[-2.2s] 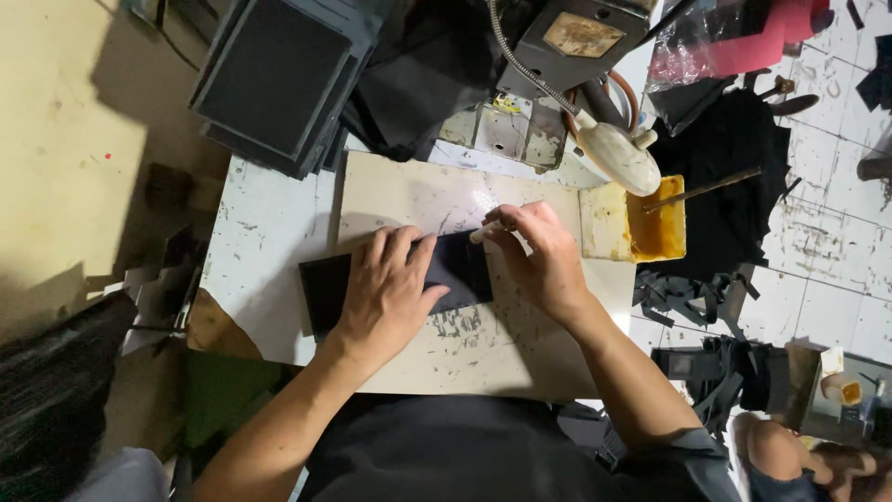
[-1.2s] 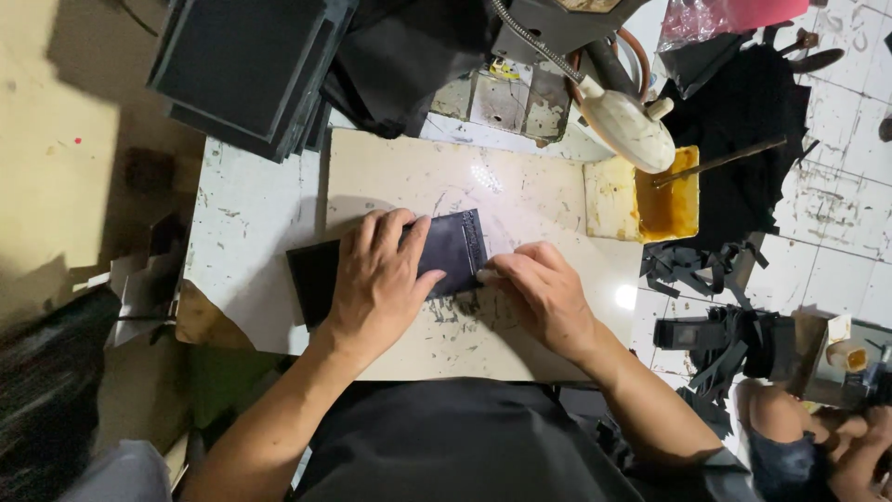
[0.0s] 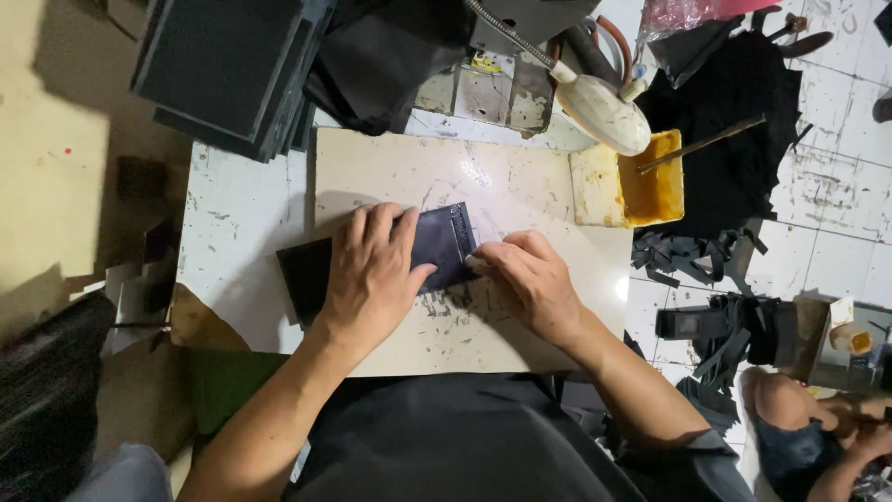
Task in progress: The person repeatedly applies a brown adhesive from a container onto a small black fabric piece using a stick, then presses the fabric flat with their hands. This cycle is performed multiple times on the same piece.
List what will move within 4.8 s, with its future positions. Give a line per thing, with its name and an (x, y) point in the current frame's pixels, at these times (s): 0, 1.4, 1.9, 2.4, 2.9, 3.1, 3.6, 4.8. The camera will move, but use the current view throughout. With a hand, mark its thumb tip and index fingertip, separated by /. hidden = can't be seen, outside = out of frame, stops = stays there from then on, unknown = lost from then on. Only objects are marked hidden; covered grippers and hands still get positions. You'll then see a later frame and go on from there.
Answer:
black fabric wallet panel with card slots: (379, 264) (444, 287) (439, 280) (438, 278) (437, 276) (435, 278) (442, 285) (440, 284)
small white glue applicator stick: (482, 259) (682, 216) (491, 198) (489, 218) (494, 286) (524, 270) (421, 209) (535, 200)
left hand: (427, 265)/(414, 210) (421, 259)/(387, 198) (450, 333)/(451, 294) (447, 331)/(447, 293) (450, 323)/(452, 292) (436, 336)/(440, 304) (433, 370)/(424, 344) (429, 360)/(430, 333)
right hand: (486, 261)/(477, 252) (686, 219)/(686, 209) (498, 200)/(501, 183) (496, 215)/(496, 198) (490, 283)/(487, 267) (525, 275)/(525, 260) (426, 214)/(419, 194) (529, 223)/(543, 193)

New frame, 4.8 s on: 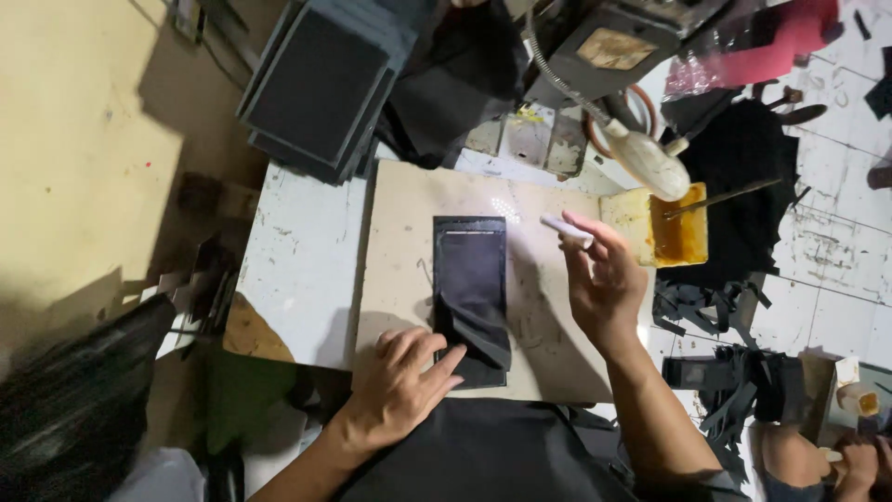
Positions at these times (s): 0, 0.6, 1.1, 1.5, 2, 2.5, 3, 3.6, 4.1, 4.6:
small white glue applicator stick: (566, 229) (561, 190) (573, 193) stops
left hand: (457, 373)/(460, 346) (450, 322)/(488, 307) (465, 274)/(445, 222) (456, 242)/(437, 198) (450, 243)/(432, 198) (457, 253)/(447, 221) (452, 256)/(449, 218) (417, 237)/(434, 190) (519, 307)/(508, 230) (503, 388)/(521, 369)
right hand: (563, 248)/(578, 222) (559, 248)/(566, 216) (516, 268)/(544, 213) (496, 245)/(537, 193) (497, 239)/(506, 224) (502, 226)/(534, 174) (522, 215)/(565, 159) (442, 250)/(454, 184) (505, 226)/(526, 149) (497, 214)/(504, 155)

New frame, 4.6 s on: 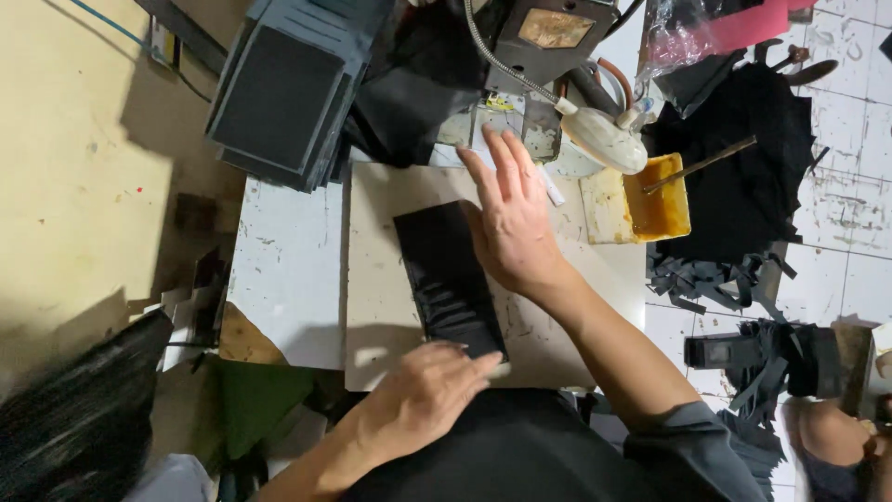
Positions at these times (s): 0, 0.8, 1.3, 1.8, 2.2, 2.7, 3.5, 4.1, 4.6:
black fabric wallet panel with card slots: (449, 286) (498, 305) (498, 305) (498, 305) (489, 296) (399, 270) (391, 277) (389, 280) (397, 286)
left hand: (484, 377)/(499, 356) (431, 269)/(416, 226) (410, 245)/(400, 213) (454, 242)/(435, 219) (462, 263)/(451, 251) (465, 379)/(461, 345) (455, 379)/(448, 346) (440, 369)/(431, 334) (413, 372)/(401, 360)
right hand: (466, 207)/(462, 149) (619, 203)/(541, 150) (446, 181)/(449, 125) (549, 147)/(492, 105) (575, 208)/(555, 182) (505, 270)/(519, 218) (446, 300)/(469, 212) (420, 302)/(434, 201) (340, 278)/(327, 213)

